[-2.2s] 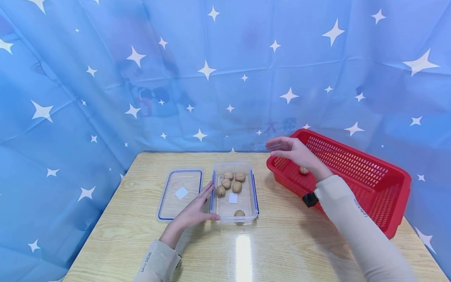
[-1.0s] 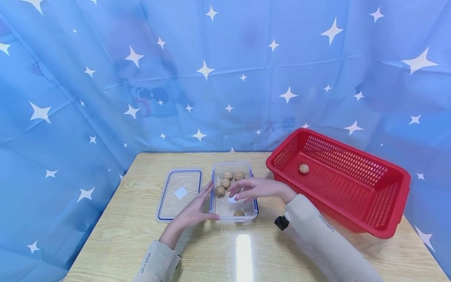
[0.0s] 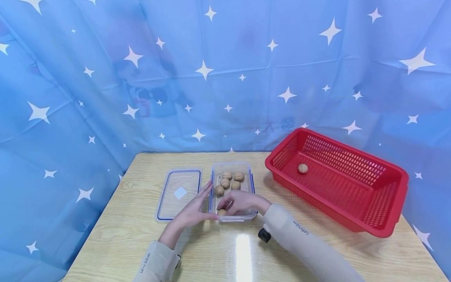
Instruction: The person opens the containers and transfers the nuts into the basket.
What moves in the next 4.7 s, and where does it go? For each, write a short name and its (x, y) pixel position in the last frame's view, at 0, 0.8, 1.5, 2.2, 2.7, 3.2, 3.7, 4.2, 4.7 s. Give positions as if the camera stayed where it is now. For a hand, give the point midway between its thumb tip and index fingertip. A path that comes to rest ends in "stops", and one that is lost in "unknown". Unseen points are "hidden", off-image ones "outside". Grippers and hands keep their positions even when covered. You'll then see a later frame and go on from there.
walnut: (222, 213) (219, 213) (218, 210) (230, 179) (253, 156) (283, 138) (303, 134) (314, 143) (318, 154)
right hand: (227, 213) (223, 214) (224, 211) (236, 179) (260, 155) (289, 136) (310, 132) (321, 141) (324, 153)

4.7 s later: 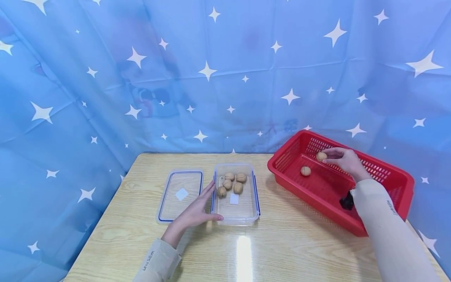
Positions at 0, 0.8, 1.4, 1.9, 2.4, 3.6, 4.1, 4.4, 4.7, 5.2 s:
walnut: (321, 157) (317, 170) stops
right hand: (328, 155) (323, 170) (325, 166) (328, 156) unknown

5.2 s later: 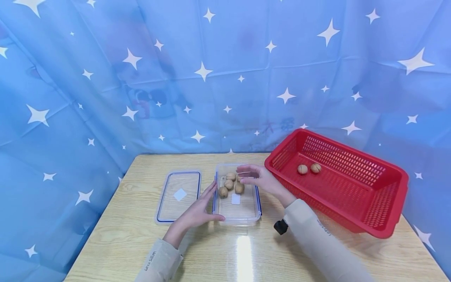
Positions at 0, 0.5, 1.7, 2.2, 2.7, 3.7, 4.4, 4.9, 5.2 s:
walnut: (223, 192) (223, 192) (222, 193) (221, 192) (223, 186) (252, 151) (295, 132) (310, 141) (316, 148)
right hand: (244, 174) (233, 186) (228, 193) (228, 191) (230, 185) (260, 150) (303, 131) (319, 141) (325, 147)

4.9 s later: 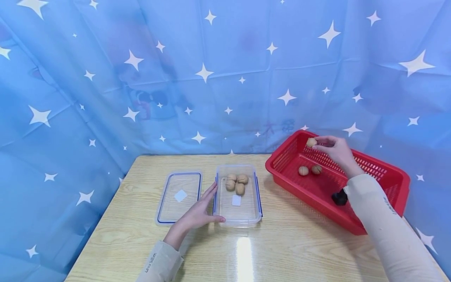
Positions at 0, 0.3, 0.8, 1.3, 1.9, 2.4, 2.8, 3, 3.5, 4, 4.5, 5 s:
walnut: (311, 143) (317, 149) (322, 157) (325, 165) (326, 170) stops
right hand: (320, 142) (326, 148) (331, 157) (333, 164) (335, 169) (336, 159) (332, 152) (326, 145) (310, 138) (289, 140) (273, 152) (263, 160)

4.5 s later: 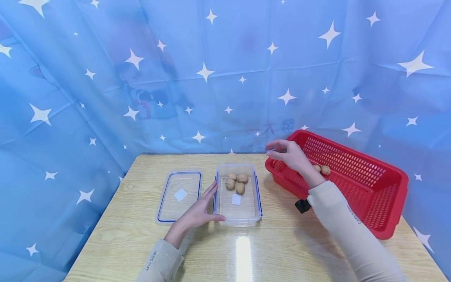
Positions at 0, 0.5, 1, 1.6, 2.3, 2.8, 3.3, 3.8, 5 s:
walnut: (240, 188) (240, 188) (240, 188) (240, 188) (227, 198) (224, 191) (234, 174) (253, 153) (306, 152)
right hand: (273, 151) (263, 159) (255, 168) (243, 183) (232, 199) (229, 191) (239, 173) (260, 153) (313, 152)

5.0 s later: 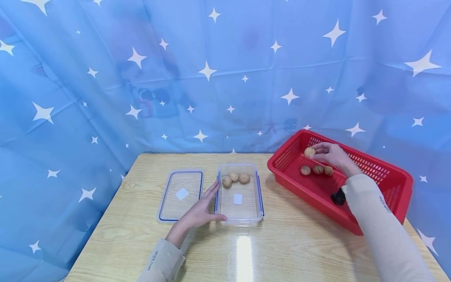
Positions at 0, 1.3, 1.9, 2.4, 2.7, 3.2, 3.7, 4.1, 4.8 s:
walnut: (309, 153) (302, 180) stops
right hand: (316, 152) (308, 179) (310, 170) (305, 159) (297, 154) (282, 158) (270, 166) (262, 173) (245, 183)

